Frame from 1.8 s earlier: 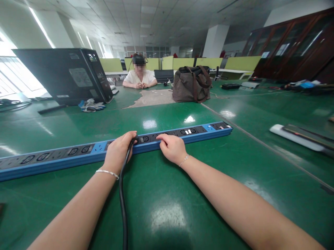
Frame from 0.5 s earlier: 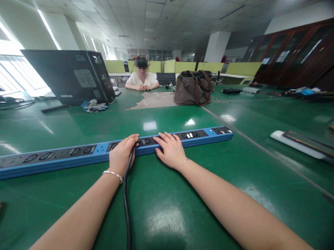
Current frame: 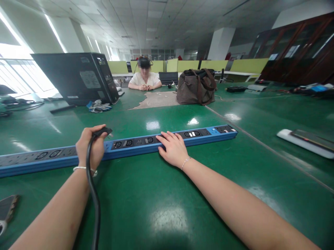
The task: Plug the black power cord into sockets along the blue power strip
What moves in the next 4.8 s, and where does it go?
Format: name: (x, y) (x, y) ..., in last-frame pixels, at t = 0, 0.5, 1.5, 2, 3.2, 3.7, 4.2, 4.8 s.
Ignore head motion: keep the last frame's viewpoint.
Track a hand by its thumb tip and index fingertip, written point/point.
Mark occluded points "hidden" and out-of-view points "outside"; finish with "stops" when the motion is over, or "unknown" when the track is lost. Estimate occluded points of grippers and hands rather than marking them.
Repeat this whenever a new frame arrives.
black power cord with plug: (90, 178) (82, 184) (87, 196) (88, 197) hidden hidden (37, 207) (39, 209)
left hand: (106, 133)/(103, 127) (101, 140)/(99, 134) (104, 146)/(104, 141) (105, 150)/(105, 144) unknown

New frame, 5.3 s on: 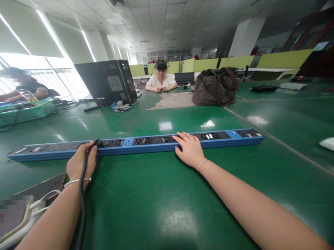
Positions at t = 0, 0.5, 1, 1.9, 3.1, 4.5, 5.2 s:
black power cord with plug: (81, 187) (83, 188) (74, 184) (110, 184) (113, 186) (140, 181) (145, 181)
left hand: (97, 146)/(92, 143) (97, 146)/(93, 144) (83, 143)/(78, 139) (124, 142)/(122, 136) (127, 147)/(125, 140) (152, 138)/(150, 133) (155, 139)/(154, 134)

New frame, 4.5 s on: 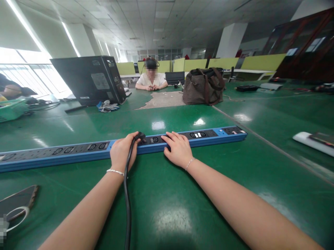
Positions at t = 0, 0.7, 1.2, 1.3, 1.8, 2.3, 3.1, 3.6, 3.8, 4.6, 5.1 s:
black power cord with plug: (126, 186) (131, 186) (133, 189) (131, 189) (133, 189) (134, 190) (136, 192) (136, 192) (137, 190) (143, 188) (189, 182)
left hand: (139, 139)/(137, 133) (142, 141)/(141, 134) (144, 144)/(146, 137) (144, 145)/(145, 138) (144, 144)/(144, 138) (143, 146)/(145, 138) (140, 147)/(141, 139) (141, 147)/(142, 138) (141, 147)/(142, 139) (144, 148)/(142, 139) (145, 147)/(142, 138)

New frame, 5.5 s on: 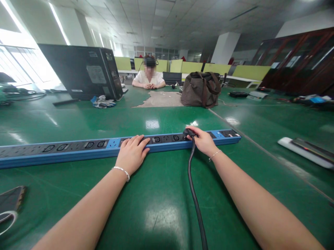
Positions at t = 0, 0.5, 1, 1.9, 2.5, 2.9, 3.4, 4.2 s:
black power cord with plug: (192, 186) (194, 187) (194, 188) (191, 188) (193, 187) (228, 182) (243, 184) (243, 184)
right hand: (187, 136)/(185, 129) (189, 137)/(184, 130) (188, 139)/(182, 133) (185, 138)/(183, 132) (185, 136)/(183, 132) (211, 124)/(209, 121) (214, 129)/(212, 127) (214, 130)/(211, 126)

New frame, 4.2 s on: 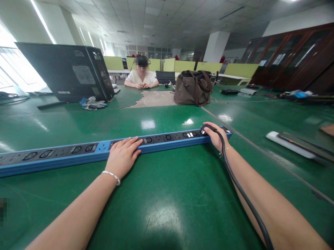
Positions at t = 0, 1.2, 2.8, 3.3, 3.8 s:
black power cord with plug: (234, 179) (231, 181) (248, 185) (242, 185) (239, 187)
right hand: (205, 128)/(203, 124) (202, 131)/(199, 127) (226, 123)/(220, 123) (213, 127)/(209, 127) (210, 129)/(208, 127)

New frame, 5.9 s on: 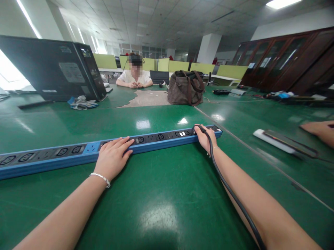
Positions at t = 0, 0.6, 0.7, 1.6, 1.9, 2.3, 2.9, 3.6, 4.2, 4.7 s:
black power cord with plug: (223, 182) (218, 181) (219, 181) (199, 181) (197, 181) (190, 185) (189, 182) (193, 181) (187, 184) (153, 193)
left hand: (131, 149)/(133, 141) (131, 149)/(133, 141) (131, 149)/(133, 141) (131, 149)/(133, 141) (131, 149)/(133, 141) (131, 149)/(133, 141) (130, 151)/(134, 140) (132, 153)/(135, 140) (129, 151)/(129, 137) (121, 147)/(119, 133)
right hand: (195, 127)/(193, 126) (194, 129)/(193, 127) (195, 129)/(193, 128) (171, 129)/(169, 129) (171, 129)/(168, 130) (168, 134)/(170, 129) (168, 134)/(168, 130) (170, 130)/(170, 129) (161, 135)/(163, 131) (126, 136)/(131, 133)

